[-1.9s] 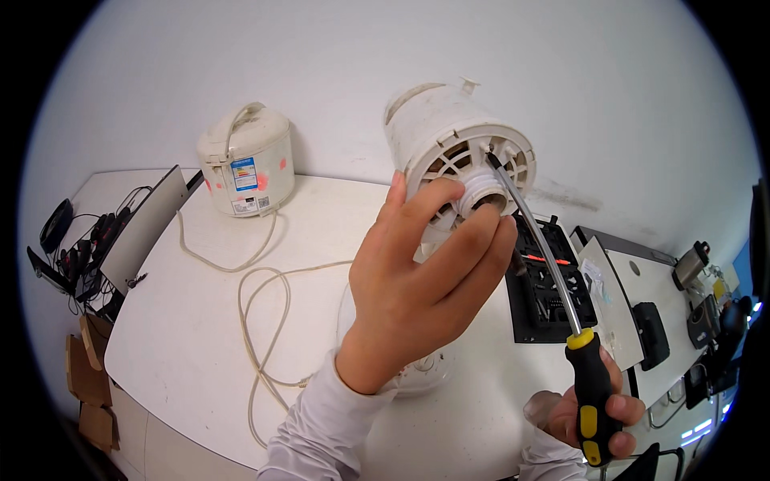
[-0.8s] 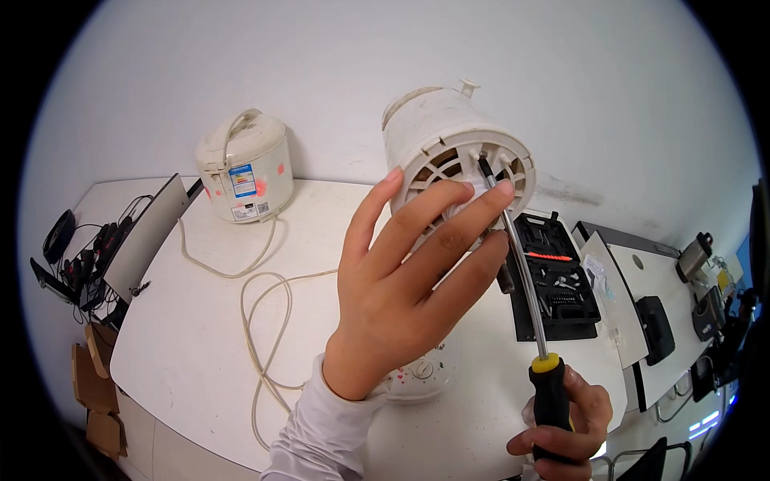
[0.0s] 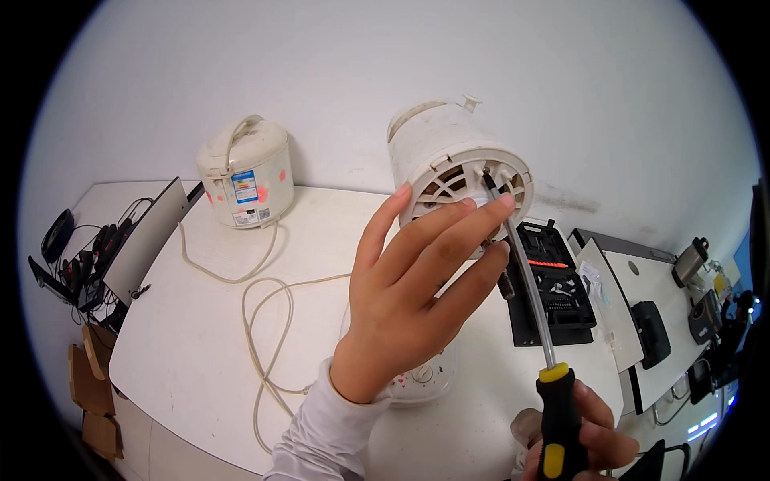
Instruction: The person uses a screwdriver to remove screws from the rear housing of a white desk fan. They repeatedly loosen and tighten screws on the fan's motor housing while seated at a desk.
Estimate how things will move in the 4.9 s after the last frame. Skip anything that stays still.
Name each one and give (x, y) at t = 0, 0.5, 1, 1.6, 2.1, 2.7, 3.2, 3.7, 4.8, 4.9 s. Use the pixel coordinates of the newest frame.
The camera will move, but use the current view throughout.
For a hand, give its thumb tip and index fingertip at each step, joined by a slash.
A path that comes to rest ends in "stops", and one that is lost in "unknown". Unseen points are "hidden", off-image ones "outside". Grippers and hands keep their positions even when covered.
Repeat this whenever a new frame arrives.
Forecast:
black and yellow screwdriver: (545, 337) (570, 323) (554, 331) (557, 330) (554, 328) (553, 331) (542, 334) (533, 331) (543, 325) (550, 323)
left hand: (472, 269)/(493, 255) (467, 268)/(497, 254) (472, 266)/(494, 254) (474, 274)/(497, 260) outside/(651, 440) (602, 456)/(643, 421) (581, 425)/(615, 416) (572, 399)/(589, 397) (563, 399)/(595, 384) (570, 405)/(603, 387)
right hand: (512, 478)/outside (556, 462)/(636, 473) outside outside outside/(643, 463) outside outside outside (556, 478)/(596, 475) (552, 477)/outside

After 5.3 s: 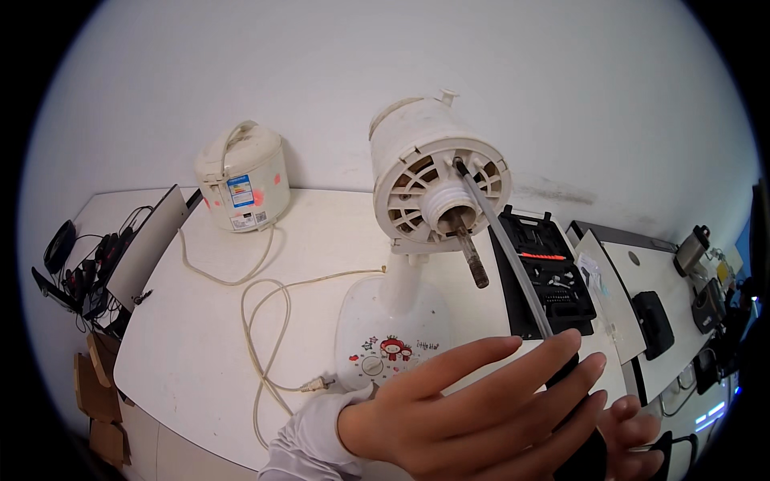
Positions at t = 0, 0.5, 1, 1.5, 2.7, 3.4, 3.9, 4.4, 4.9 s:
left hand: (550, 408)/(590, 386) (529, 383)/(569, 371) (549, 376)/(588, 362) (534, 374)/(572, 363) (547, 365)/(589, 347) (535, 362)/(580, 350) (541, 368)/(586, 348) (538, 363)/(585, 350) (529, 359)/(586, 352)
right hand: (512, 480)/outside outside outside (504, 477)/outside (519, 461)/outside (506, 465)/outside (504, 465)/outside (508, 459)/outside (513, 464)/outside

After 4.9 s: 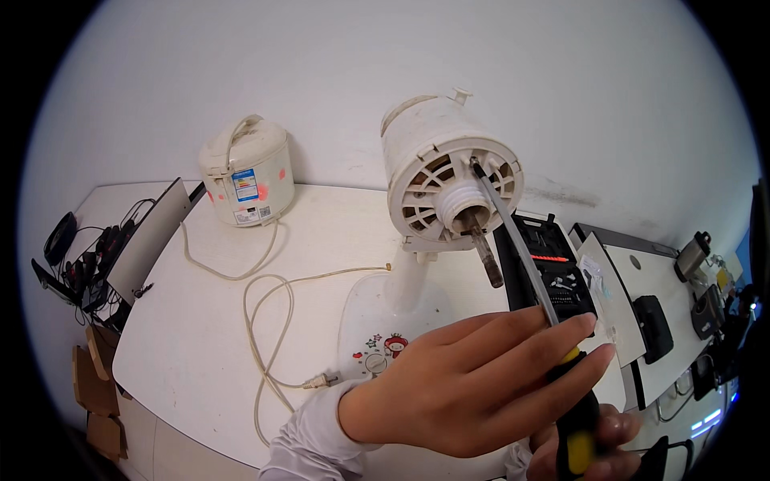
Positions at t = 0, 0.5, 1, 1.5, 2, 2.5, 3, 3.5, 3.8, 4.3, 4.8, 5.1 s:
left hand: (539, 357)/(596, 351) (532, 360)/(585, 353) stops
right hand: (520, 463)/outside (528, 459)/outside (520, 452)/outside (525, 469)/(576, 463) (523, 451)/(576, 480) (527, 460)/outside (515, 444)/outside (517, 454)/outside (521, 458)/outside (522, 460)/outside stops

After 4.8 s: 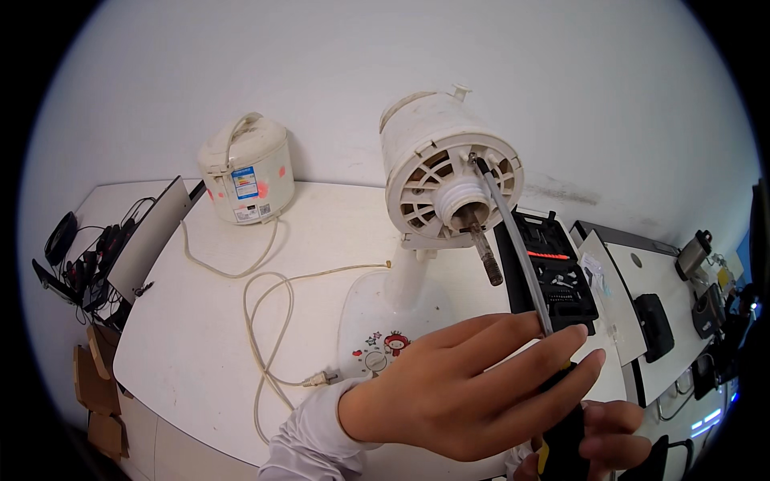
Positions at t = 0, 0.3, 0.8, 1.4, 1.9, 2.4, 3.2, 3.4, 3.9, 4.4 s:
black and yellow screwdriver: (545, 319) (540, 317) (540, 317) (537, 317) (538, 317) (539, 314) (539, 315) (527, 311) (545, 315) (547, 312)
right hand: (521, 462)/outside (519, 463)/outside (515, 466)/outside (516, 466)/outside (515, 463)/outside (517, 461)/outside outside (524, 477)/outside outside outside/(587, 449)

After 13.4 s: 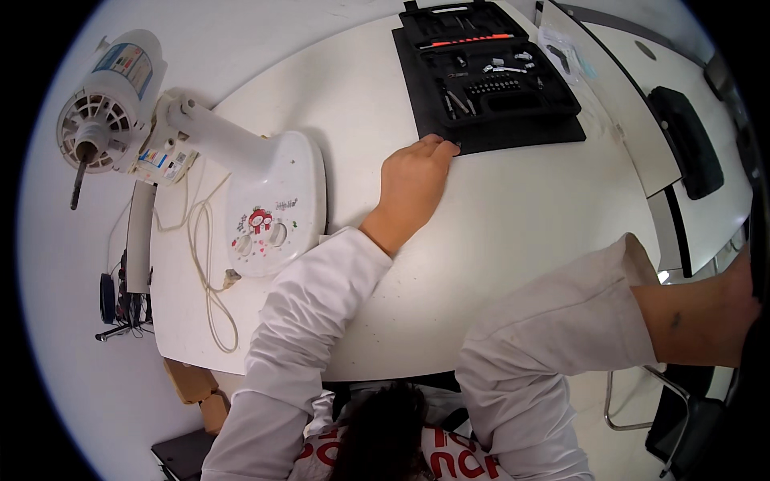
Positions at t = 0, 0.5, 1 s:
left hand: (445, 154)/(449, 152) (445, 151)/(447, 135) (225, 223)/(188, 213)

